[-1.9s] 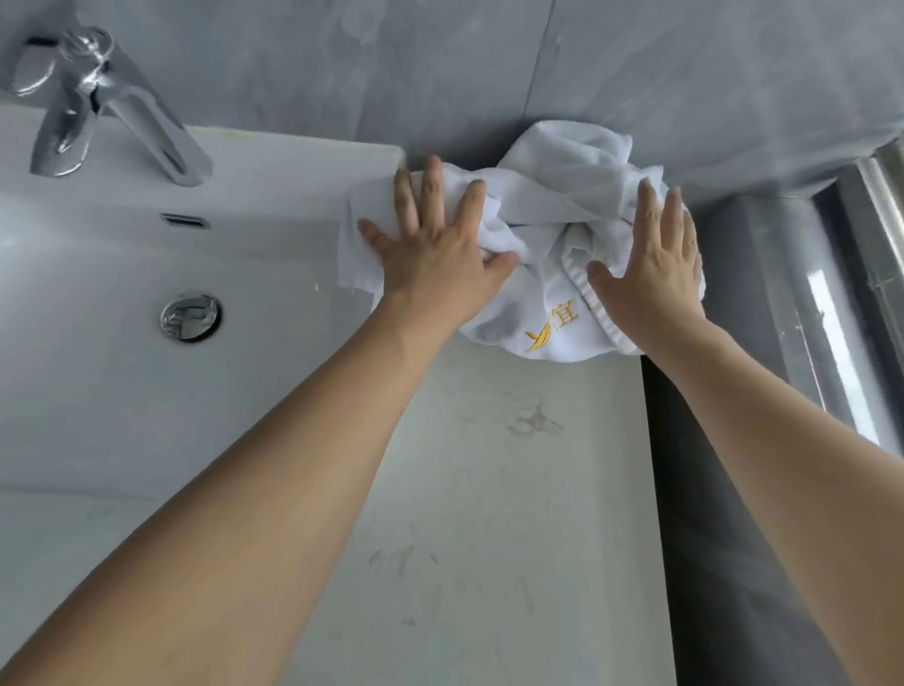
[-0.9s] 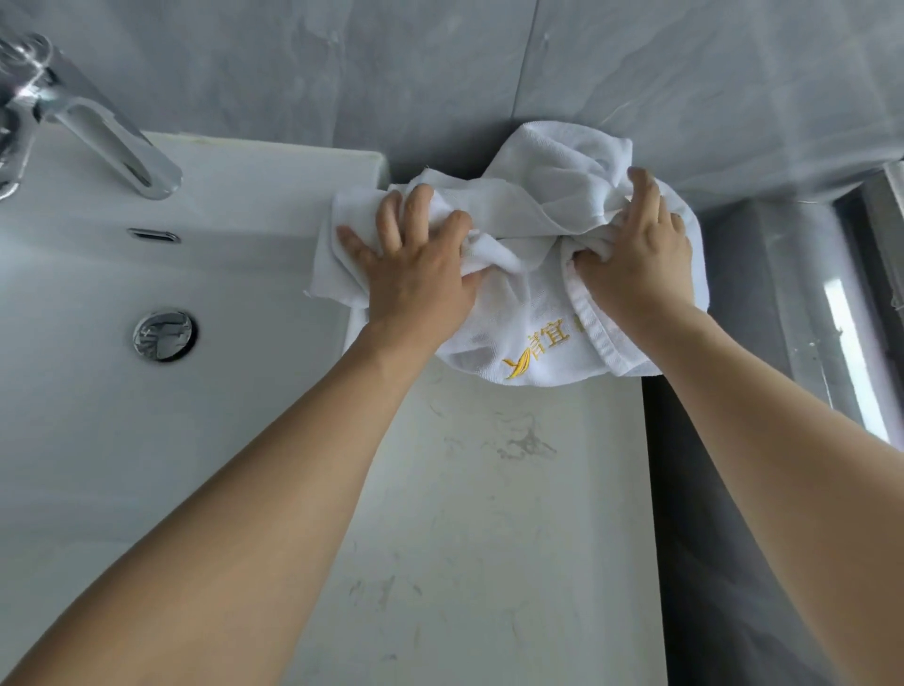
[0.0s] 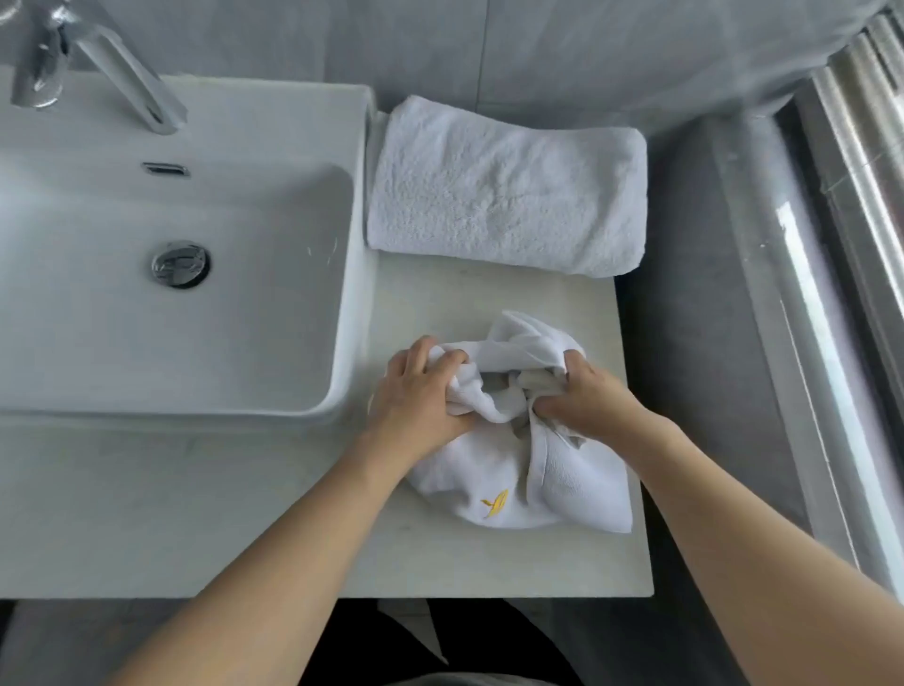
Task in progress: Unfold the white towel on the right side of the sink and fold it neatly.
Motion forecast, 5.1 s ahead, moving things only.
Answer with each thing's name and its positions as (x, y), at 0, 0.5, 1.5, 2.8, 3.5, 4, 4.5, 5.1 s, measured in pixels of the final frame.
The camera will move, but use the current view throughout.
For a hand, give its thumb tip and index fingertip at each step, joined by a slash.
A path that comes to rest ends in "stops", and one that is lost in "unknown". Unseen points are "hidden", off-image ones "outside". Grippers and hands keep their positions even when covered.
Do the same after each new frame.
white towel with gold logo: (506, 431) (470, 461) (488, 457) (453, 485) (479, 496) (499, 460) (499, 435) (485, 446)
left hand: (483, 414)/(461, 363) (427, 451)/(405, 407) (472, 458)/(438, 373) (399, 459)/(390, 433) (454, 372)/(430, 376) (468, 329)/(480, 288) (464, 360)/(442, 316) (451, 338)/(439, 304)
right hand: (545, 406)/(563, 385) (492, 427)/(495, 388) (548, 411)/(565, 366) (521, 439)/(532, 394) (597, 389)/(593, 378) (575, 358)/(588, 316) (539, 381)/(551, 338) (519, 387)/(529, 345)

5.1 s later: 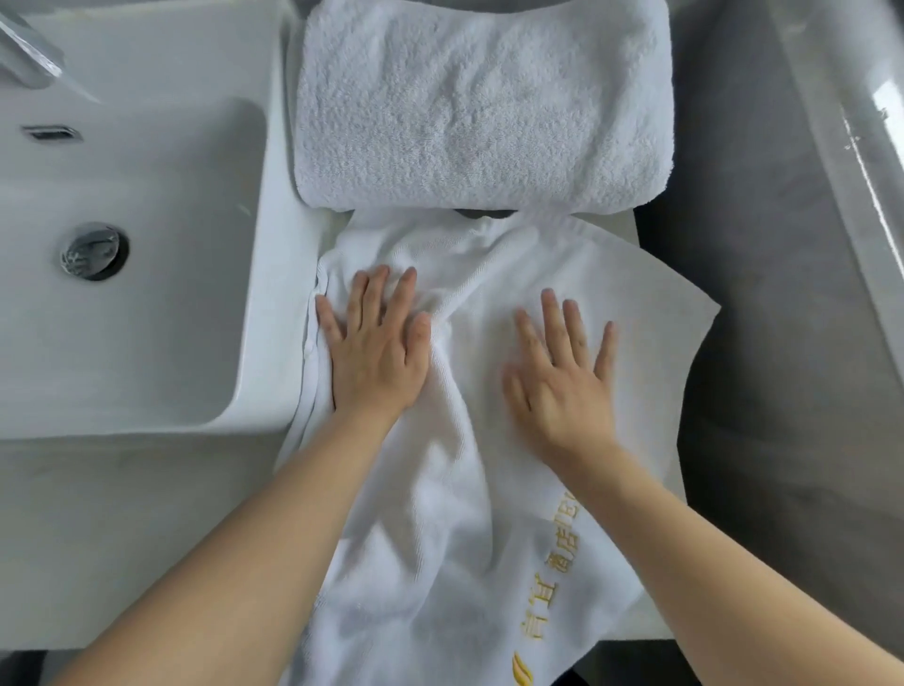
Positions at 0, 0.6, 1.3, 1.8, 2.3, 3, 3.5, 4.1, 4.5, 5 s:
white towel with gold logo: (473, 446) (476, 476) (460, 492) (450, 531) (457, 527) (473, 464) (486, 484) (485, 528) (512, 528) (541, 513)
left hand: (419, 312)/(405, 269) (440, 344)/(416, 289) (339, 541)/(347, 532) outside/(327, 635) (303, 523)/(350, 526) (353, 615)/(355, 611) (452, 560)/(387, 463) (196, 566)/(88, 491) (418, 516)/(463, 430) (445, 537)/(430, 537)
right hand: (511, 367)/(524, 312) (537, 450)/(549, 387) (535, 419)/(555, 362) (480, 510)/(512, 435) (494, 488)/(521, 431) (490, 560)/(478, 558) (522, 529)/(547, 540) (579, 551)/(557, 529) (572, 596)/(552, 592) (701, 561)/(706, 575)

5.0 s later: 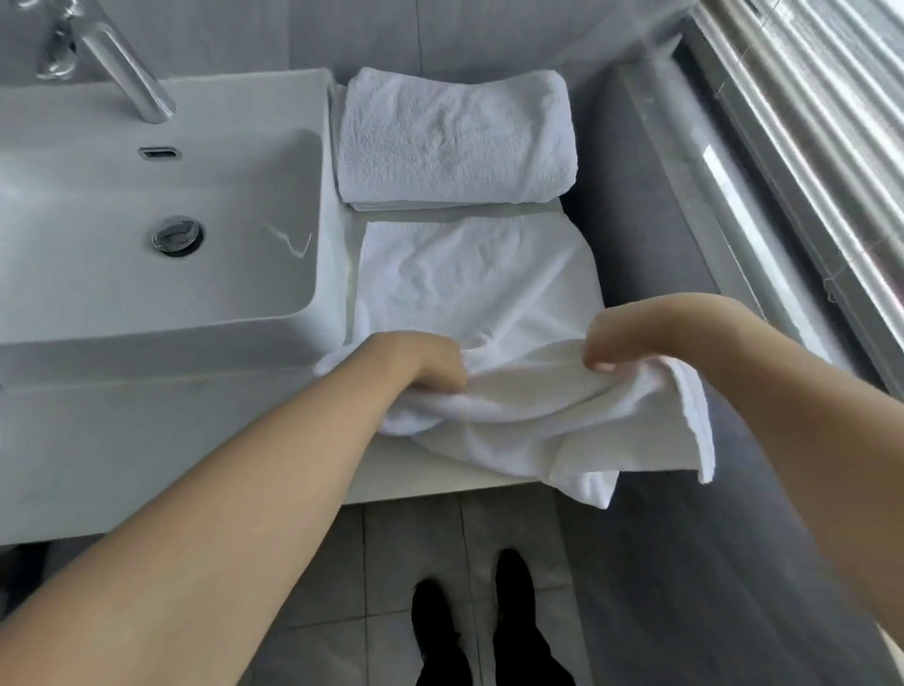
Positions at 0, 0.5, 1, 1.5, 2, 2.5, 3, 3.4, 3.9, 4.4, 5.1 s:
white towel with gold logo: (516, 354) (489, 330) (483, 333) (481, 323) (493, 350) (477, 382) (410, 387) (426, 394) (446, 409) (434, 384) (521, 98)
left hand: (455, 386)/(445, 389) (421, 207)/(412, 202) (423, 268)/(413, 250) (434, 245)/(418, 239) (453, 276)/(451, 258) (404, 332)/(408, 320) (291, 311)/(278, 305) (379, 322)/(390, 282) (413, 307)/(405, 313) (422, 330)/(395, 343) (512, 80)/(452, 81)
right hand: (609, 362)/(611, 365) (574, 240)/(559, 226) (542, 255)/(542, 256) (542, 253)/(547, 246) (532, 273)/(543, 233) (523, 294)/(474, 240) (522, 279)/(504, 270) (536, 262)/(538, 274) (481, 258)/(491, 260) (489, 210)/(499, 217) outside

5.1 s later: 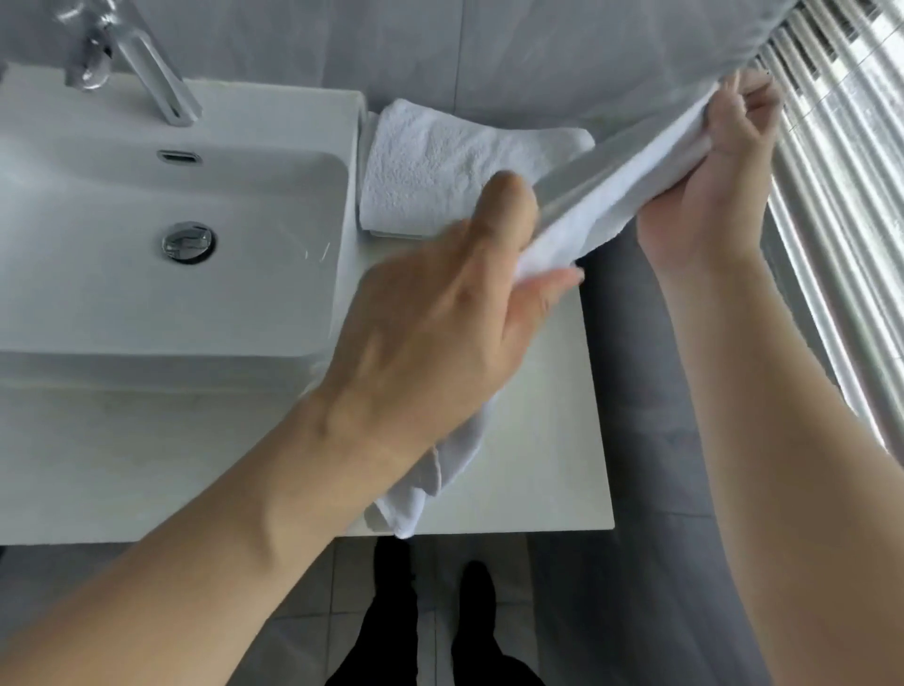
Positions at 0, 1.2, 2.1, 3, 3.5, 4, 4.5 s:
white towel with gold logo: (565, 226) (506, 420) (491, 417) (483, 390) (485, 382) (487, 390) (499, 418)
left hand: (569, 254)/(511, 245) (550, 278)/(522, 285) (463, 309)/(463, 319) (419, 338)/(405, 339) (419, 409)/(404, 414) (421, 420)/(427, 430) (417, 417)/(447, 414)
right hand: (691, 89)/(698, 92) (650, 426)/(643, 390) (633, 391)/(627, 387) (590, 370)/(587, 375) (538, 422)/(555, 450) (520, 467)/(517, 476) (549, 475)/(522, 471)

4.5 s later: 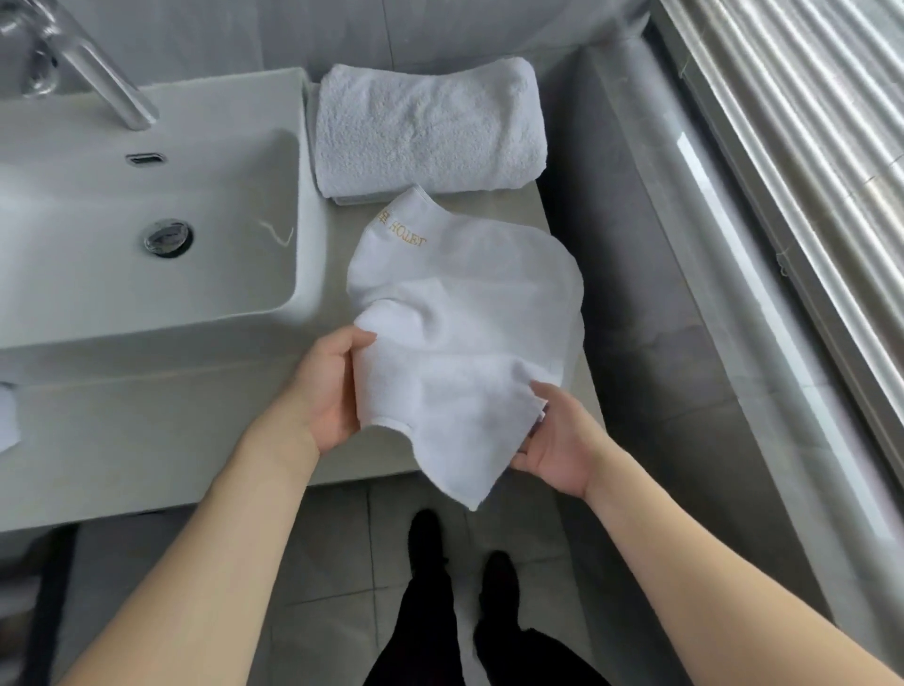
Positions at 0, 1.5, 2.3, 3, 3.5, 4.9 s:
white towel with gold logo: (463, 337) (449, 382) (449, 397) (442, 410) (440, 407) (491, 348)
left hand: (378, 340)/(410, 337) (313, 432)/(297, 445) (334, 514)/(322, 497) (254, 534)/(259, 514) (450, 548)/(415, 488) (361, 287)/(368, 284)
right hand: (523, 387)/(501, 391) (561, 438)/(559, 460) (550, 491)/(534, 503) (568, 510)/(556, 517) (539, 488)/(529, 506) (598, 334)/(597, 345)

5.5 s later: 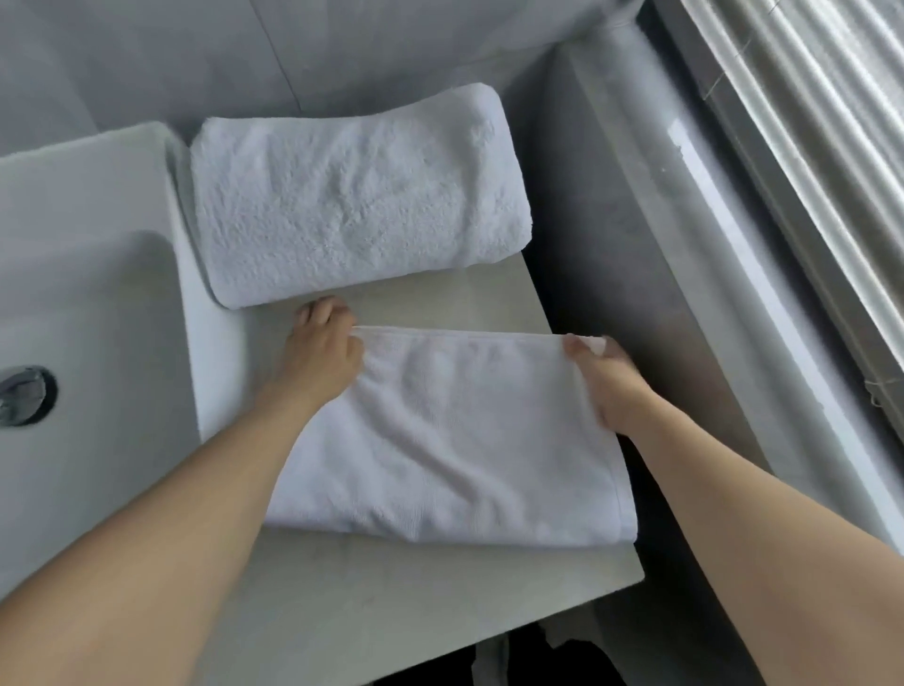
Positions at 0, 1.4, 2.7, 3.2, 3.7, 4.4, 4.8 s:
white towel with gold logo: (459, 436) (451, 487) (446, 452) (441, 459) stops
left hand: (350, 338)/(341, 340) (319, 400)/(330, 386) (387, 416)/(366, 374) (370, 421)/(348, 388) (371, 414)/(350, 378) (429, 538)/(389, 462) (443, 596)/(425, 491)
right hand: (567, 331)/(566, 346) (536, 388)/(536, 389) (507, 290)/(530, 325) (482, 414)/(495, 359) (472, 419)/(478, 365) (462, 408)/(459, 353) (458, 404)/(472, 339)

